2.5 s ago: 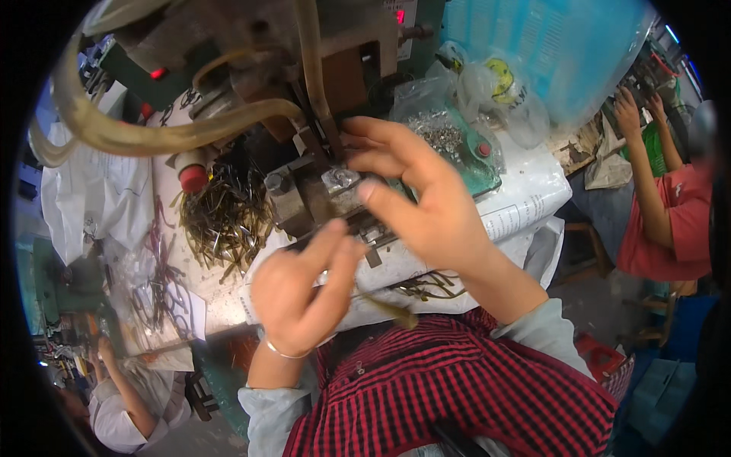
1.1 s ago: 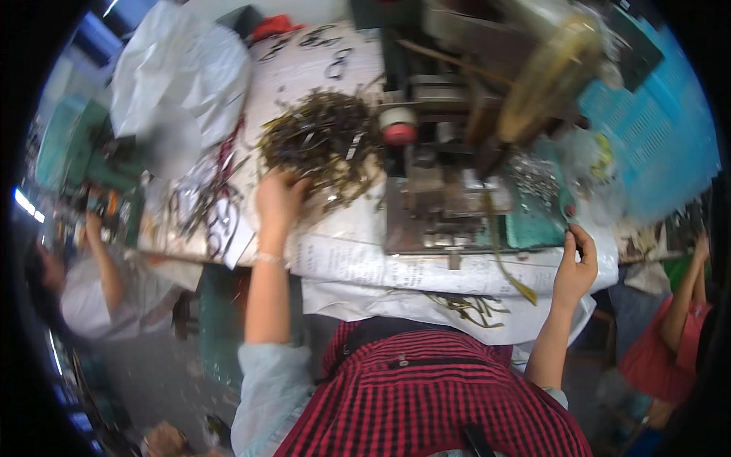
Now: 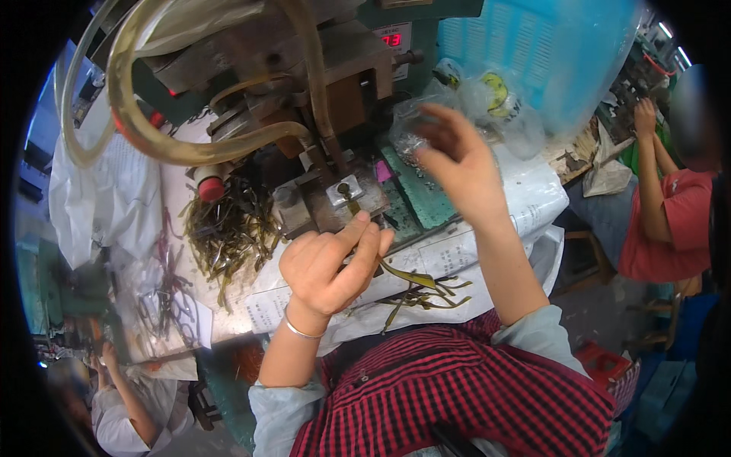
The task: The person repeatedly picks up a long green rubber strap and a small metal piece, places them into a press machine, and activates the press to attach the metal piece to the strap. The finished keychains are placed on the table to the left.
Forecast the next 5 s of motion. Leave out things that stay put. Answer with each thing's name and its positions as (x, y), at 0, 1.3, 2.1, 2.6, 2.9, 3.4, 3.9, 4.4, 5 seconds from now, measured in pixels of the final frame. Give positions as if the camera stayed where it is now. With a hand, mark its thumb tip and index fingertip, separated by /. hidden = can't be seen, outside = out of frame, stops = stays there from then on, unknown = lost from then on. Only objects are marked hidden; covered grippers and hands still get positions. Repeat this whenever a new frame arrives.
long green strap: hidden hidden (217, 252) (381, 263) (383, 259) (384, 247) (384, 247) (384, 247) hidden
long green strap: hidden hidden hidden hidden hidden hidden hidden (224, 210) (384, 274)
left hand: (383, 232)/(379, 231) (234, 229)/(222, 222) (215, 252)/(213, 245) (372, 224)/(375, 219) (375, 228)/(379, 216) (196, 293)/(190, 285) (209, 254)/(194, 241) (219, 207)/(251, 215) (374, 226)/(365, 226)
right hand: (421, 157)/(429, 111) (499, 190)/(498, 180) (350, 213)/(360, 140) (461, 161)/(460, 137) (443, 198)/(445, 190) (450, 171)/(447, 161) (485, 194)/(483, 185) (360, 179)/(375, 141) (437, 188)/(424, 172)

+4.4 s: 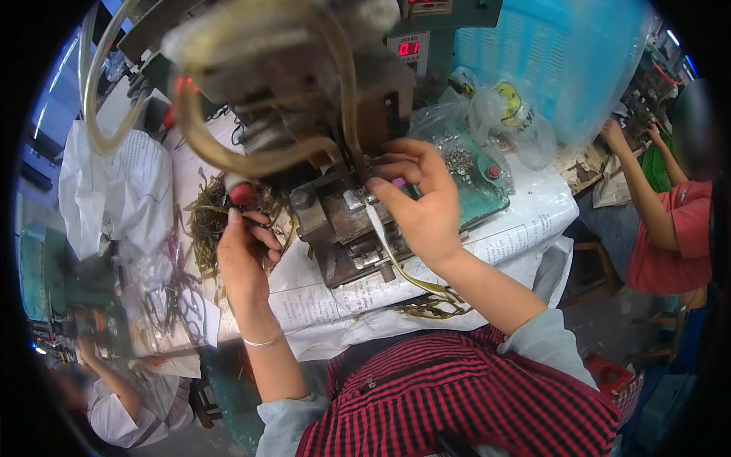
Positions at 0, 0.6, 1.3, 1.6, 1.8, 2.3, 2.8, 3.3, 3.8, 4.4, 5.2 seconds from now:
long green strap: (234, 215) (393, 281) (420, 262) (386, 306) stops
long green strap: hidden hidden hidden hidden hidden hidden (250, 226) (327, 300) (397, 265) (386, 260) (386, 260)
left hand: (229, 212)/(261, 221) (385, 234)/(376, 233) (386, 257)/(379, 243) (214, 301)/(208, 296) (255, 274)/(246, 275) (244, 269)/(238, 254) (234, 224)/(232, 232) (355, 245)/(340, 239) (387, 232)/(384, 236) (271, 249)/(262, 247) (245, 217)/(244, 218)
right hand: (371, 186)/(386, 149) (447, 196)/(434, 180) (451, 196)/(453, 190) (471, 184)/(472, 178) (462, 196)/(464, 190) (481, 193)/(481, 186) (375, 181)/(381, 155) (390, 198)/(386, 151) (462, 181)/(465, 170) (455, 179)/(454, 173) (378, 171)/(378, 143)

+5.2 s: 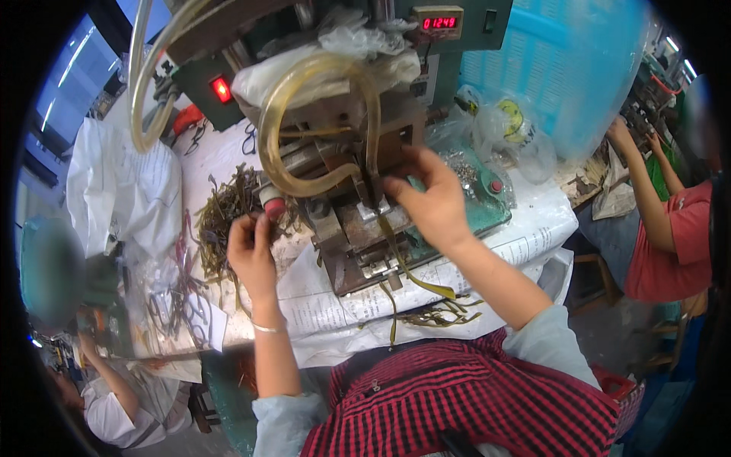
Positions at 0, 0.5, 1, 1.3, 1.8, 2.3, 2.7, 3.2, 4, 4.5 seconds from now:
long green strap: (236, 280) (204, 231) (409, 273) (412, 274) (405, 266) (405, 266) (405, 266) hidden hidden hidden
long green strap: hidden hidden hidden hidden hidden hidden (243, 273) (322, 258) (407, 269) (407, 269)
left hand: (262, 222)/(261, 222) (247, 210)/(240, 204) (403, 249)/(402, 249) (400, 244)/(402, 244) (246, 292)/(240, 286) (246, 264)/(242, 263) (270, 229)/(268, 234) (355, 270)/(344, 270) (387, 308)/(388, 303) (285, 198)/(272, 203)
right hand: (395, 185)/(396, 158) (377, 206)/(391, 158) (462, 198)/(456, 186) (463, 211)/(464, 204) (471, 198)/(473, 194) (508, 214)/(509, 205) (398, 191)/(399, 168) (391, 235)/(394, 165) (463, 212)/(467, 209) (457, 191)/(455, 182)

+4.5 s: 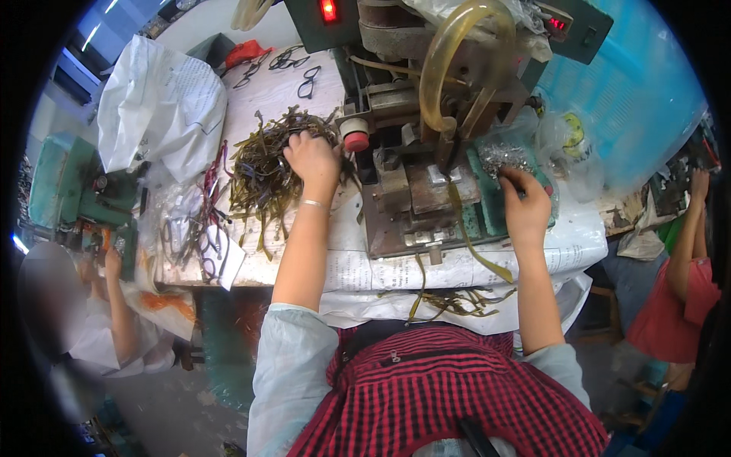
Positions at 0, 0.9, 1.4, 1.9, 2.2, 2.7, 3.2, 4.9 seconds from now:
long green strap: hidden (253, 188) (458, 255) (455, 256) (454, 254) (453, 250) (452, 246) hidden
left hand: (334, 150)/(319, 151) (296, 175)/(297, 170) (456, 232)/(462, 231) (451, 239)/(458, 233) (365, 205)/(365, 192) (293, 165)/(289, 171) (293, 170)/(301, 173) (368, 276)/(360, 255)
right hand: (510, 185)/(511, 176) (449, 172)/(478, 134) (505, 205)/(501, 187) (503, 203)/(506, 200) (520, 191)/(522, 183) (497, 181)/(497, 173) (480, 173)/(488, 146) (499, 216)/(505, 210)

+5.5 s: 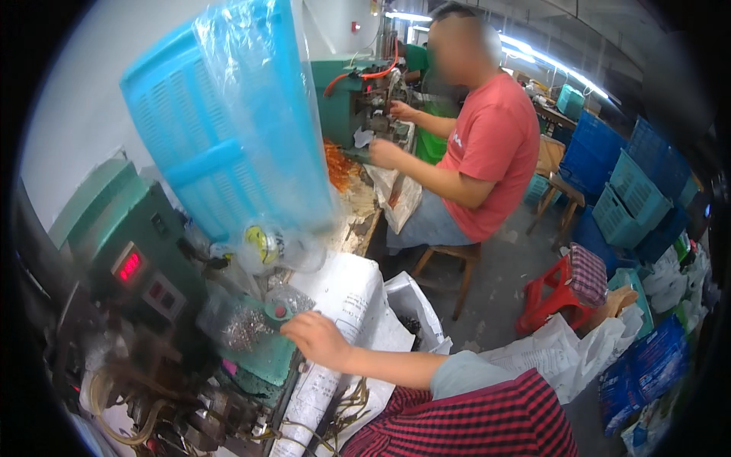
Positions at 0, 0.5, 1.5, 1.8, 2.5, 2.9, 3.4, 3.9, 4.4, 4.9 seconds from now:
long green strap: hidden hidden outside (251, 434) (243, 433) (243, 433) (243, 433) hidden hidden hidden
long green strap: hidden hidden hidden hidden hidden hidden outside (169, 454) (258, 432) (244, 430)
left hand: outside outside outside (253, 428)/(247, 429) (269, 442)/(258, 434) outside/(178, 455) outside outside (248, 424)/(248, 427) (273, 456)/(260, 451)
right hand: (288, 336)/(283, 330) (238, 356)/(230, 354) (212, 402)/(183, 364) (261, 349)/(245, 346) (277, 348)/(275, 345) (261, 329)/(254, 325) (257, 356)/(249, 353) (204, 396)/(187, 359) (252, 307)/(245, 279) (275, 341)/(273, 337)

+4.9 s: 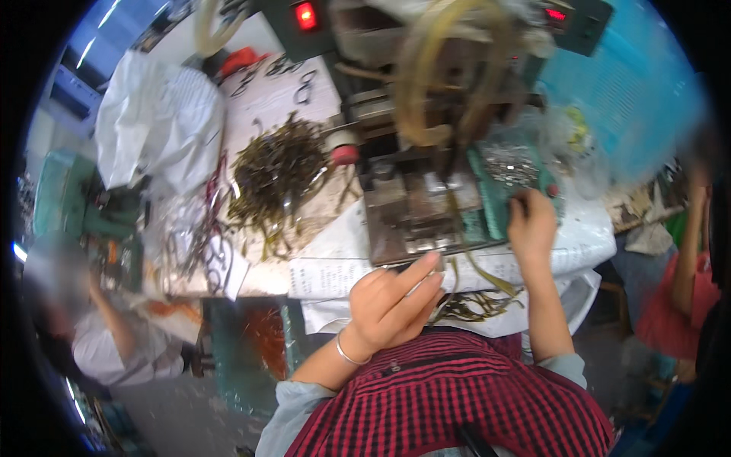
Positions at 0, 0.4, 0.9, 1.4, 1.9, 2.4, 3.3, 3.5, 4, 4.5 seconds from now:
long green strap: hidden hidden hidden (311, 188) (465, 261) (463, 269) (463, 269) (463, 269) hidden hidden
left hand: (421, 282)/(430, 271) (333, 165)/(326, 164) (308, 178)/(307, 171) (299, 198)/(298, 188) (458, 234)/(468, 236) (357, 263)/(354, 256) (311, 193)/(304, 187) (303, 190)/(298, 185) (304, 161)/(298, 155) (452, 233)/(461, 232)
right hand: (518, 203)/(521, 199) (514, 174)/(514, 166) (522, 205)/(522, 193) (447, 179)/(469, 134) (541, 171)/(550, 153) (519, 202)/(524, 200) (483, 187)/(485, 173) (447, 171)/(457, 146) (432, 201)/(458, 143) (516, 206)/(513, 191)

